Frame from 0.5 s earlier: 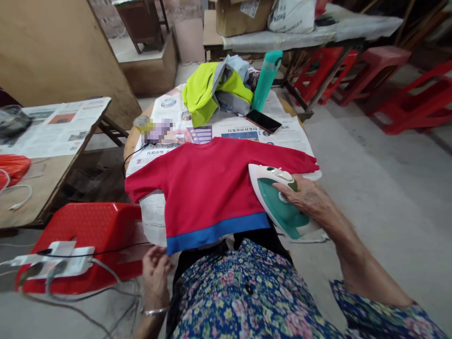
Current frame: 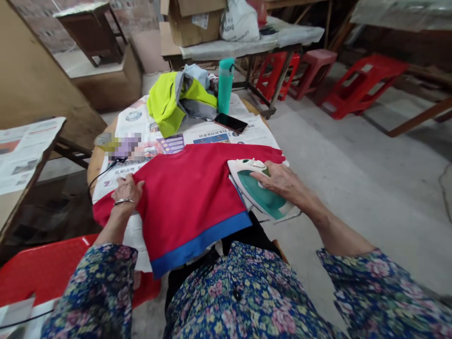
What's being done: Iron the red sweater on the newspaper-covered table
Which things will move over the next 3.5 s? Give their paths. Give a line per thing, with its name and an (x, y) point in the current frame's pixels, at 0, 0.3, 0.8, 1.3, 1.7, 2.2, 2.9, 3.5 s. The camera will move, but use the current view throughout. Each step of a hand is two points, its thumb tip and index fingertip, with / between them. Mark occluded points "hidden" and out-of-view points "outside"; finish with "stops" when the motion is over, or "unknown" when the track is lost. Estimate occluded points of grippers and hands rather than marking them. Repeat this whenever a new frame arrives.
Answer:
green and white iron: (261, 188) (265, 177) (219, 165) (213, 208) (206, 181) (187, 191) (194, 201) (201, 193)
left hand: (142, 181)/(134, 178) (127, 177)/(125, 172) (234, 230)/(233, 204) (235, 238)/(246, 236) (232, 232)/(240, 224) (234, 229)/(230, 208) (228, 228)/(233, 218) (198, 228)/(198, 223)
right hand: (252, 174)/(259, 174) (255, 164)/(262, 165) (206, 161)/(214, 152) (199, 214)/(203, 202) (188, 178)/(198, 173) (168, 196)/(176, 188) (184, 202)/(187, 199) (181, 166)/(183, 161)

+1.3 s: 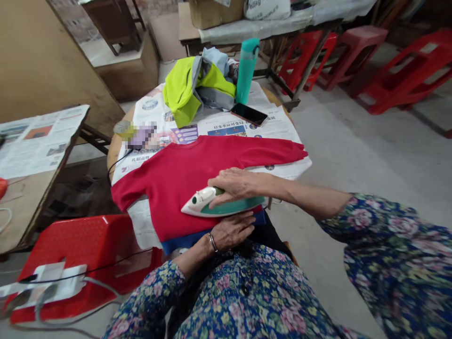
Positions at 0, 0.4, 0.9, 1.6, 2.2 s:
green and white iron: (222, 201) (217, 173) (198, 182) (204, 192) (211, 185)
left hand: (243, 232)/(254, 232) (240, 226)/(249, 219) (242, 224)/(240, 203) (236, 223)/(242, 213) (207, 219)/(207, 214)
right hand: (209, 205)/(213, 194) (199, 169)/(210, 165) (179, 185)/(187, 178) (194, 192)/(197, 189) (193, 156)/(196, 151)

